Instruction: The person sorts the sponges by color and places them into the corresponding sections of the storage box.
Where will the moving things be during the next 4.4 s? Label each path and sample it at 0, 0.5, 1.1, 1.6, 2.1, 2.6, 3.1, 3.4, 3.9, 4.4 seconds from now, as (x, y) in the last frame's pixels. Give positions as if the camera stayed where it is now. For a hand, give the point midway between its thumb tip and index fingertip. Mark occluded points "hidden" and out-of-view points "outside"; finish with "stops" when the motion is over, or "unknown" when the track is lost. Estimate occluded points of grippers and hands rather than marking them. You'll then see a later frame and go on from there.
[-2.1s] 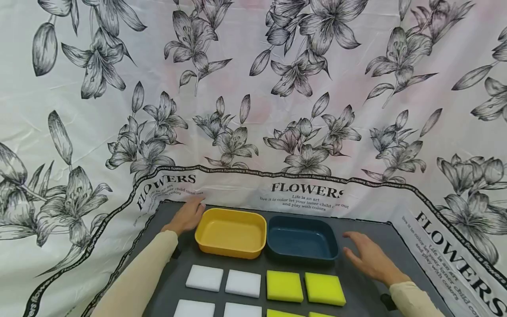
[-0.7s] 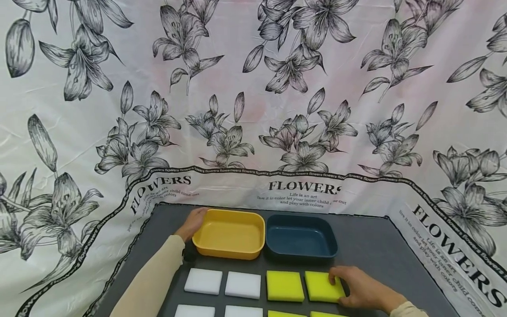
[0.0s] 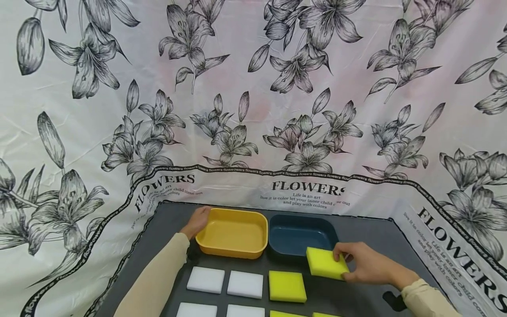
yellow sponge: (327, 263) (291, 223) (255, 216) (239, 225) (225, 231) (220, 232) stops
right hand: (340, 268) (302, 227) (266, 218) (249, 223) (238, 230) (233, 232) (229, 232) (232, 230) (250, 226) (271, 234)

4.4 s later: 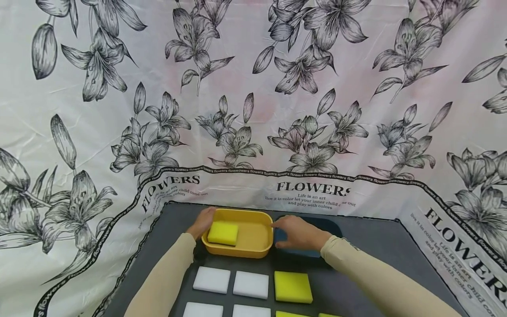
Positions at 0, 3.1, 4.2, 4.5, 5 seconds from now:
yellow sponge: (330, 315) (339, 307) (287, 230) (271, 226) (257, 224)
right hand: (276, 235) (349, 311) (298, 229) (282, 225) (269, 224)

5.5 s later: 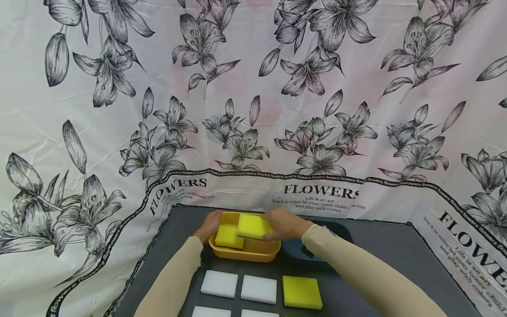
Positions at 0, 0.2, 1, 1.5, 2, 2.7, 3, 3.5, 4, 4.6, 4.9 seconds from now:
yellow sponge: (253, 226) (250, 225) (235, 229) (231, 229) stops
right hand: (266, 230) (262, 228) (248, 232) (245, 234) (243, 234) (258, 226) (270, 226) (288, 233) (304, 247) (317, 263) (320, 272)

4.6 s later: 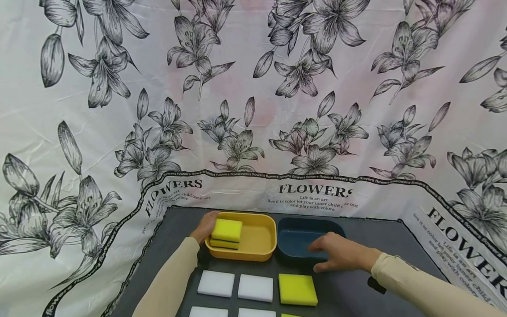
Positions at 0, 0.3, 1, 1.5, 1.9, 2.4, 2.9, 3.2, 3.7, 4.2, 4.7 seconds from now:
yellow sponge: (298, 290) (298, 290) (298, 290) (298, 290) (297, 290) (298, 282) (292, 260) (287, 248) (280, 233) (270, 231) (265, 232)
right hand: (312, 260) (315, 269) (313, 281) (309, 286) (307, 288) (308, 280) (302, 258) (298, 245) (291, 233) (281, 230) (275, 231)

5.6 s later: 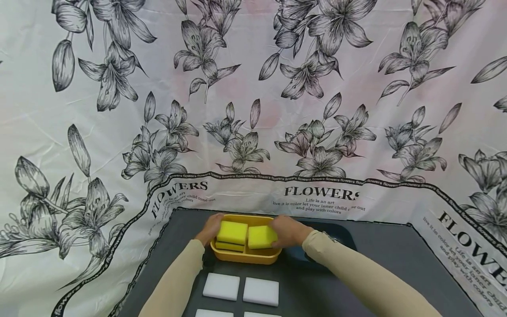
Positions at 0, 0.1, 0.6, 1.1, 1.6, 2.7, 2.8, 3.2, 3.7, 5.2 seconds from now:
right hand: (275, 238) (275, 238) (273, 242) (272, 245) (270, 245) (283, 237) (286, 238) (296, 242) (306, 257) outside

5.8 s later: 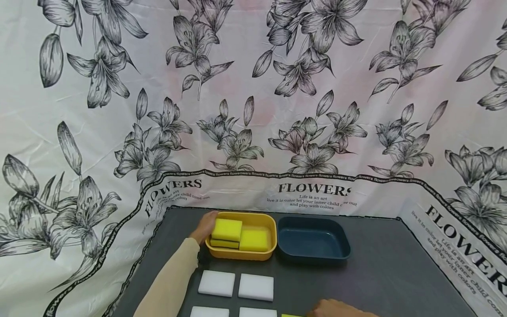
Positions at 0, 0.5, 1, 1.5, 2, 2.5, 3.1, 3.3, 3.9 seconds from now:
yellow sponge: (297, 313) (301, 312) (298, 286) (288, 254) (281, 243) (273, 236) (265, 231) (263, 233) (260, 231)

